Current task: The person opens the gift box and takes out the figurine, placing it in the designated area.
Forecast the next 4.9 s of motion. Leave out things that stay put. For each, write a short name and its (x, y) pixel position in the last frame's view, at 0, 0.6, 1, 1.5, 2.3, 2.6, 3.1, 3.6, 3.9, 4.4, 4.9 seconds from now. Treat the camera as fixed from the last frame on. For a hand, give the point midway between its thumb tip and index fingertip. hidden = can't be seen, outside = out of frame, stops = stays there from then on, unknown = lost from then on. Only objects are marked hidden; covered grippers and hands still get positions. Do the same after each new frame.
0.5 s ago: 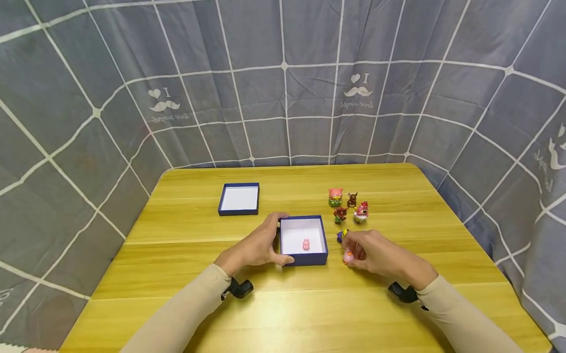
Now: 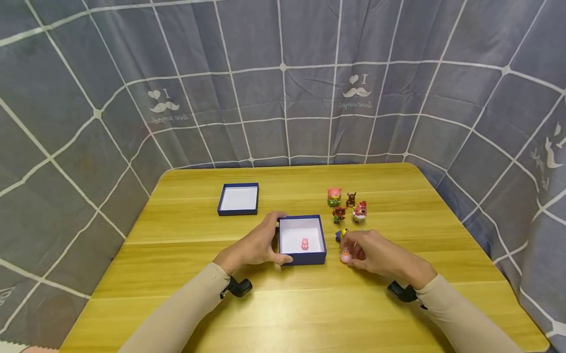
right hand: (341, 258) (342, 258) (342, 258) (341, 249) (306, 239) (297, 240) (297, 248) (299, 251) (298, 249) stops

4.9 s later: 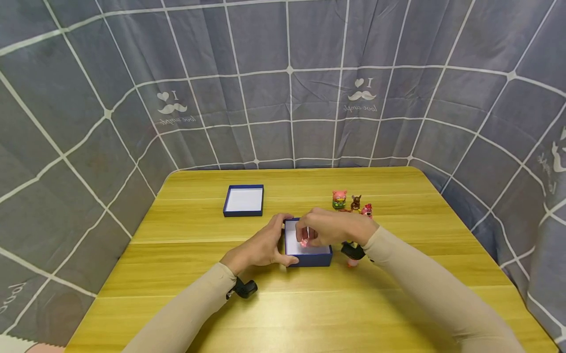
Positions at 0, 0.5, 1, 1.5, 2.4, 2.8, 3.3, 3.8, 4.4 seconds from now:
small pink pig figurine: (304, 241) (305, 240) (311, 239) (313, 236) (331, 237) (346, 239) (367, 248) (376, 254) hidden
right hand: (302, 246) (301, 246) (304, 247) (305, 243) (325, 247) (341, 247) (362, 252) (369, 258) unknown

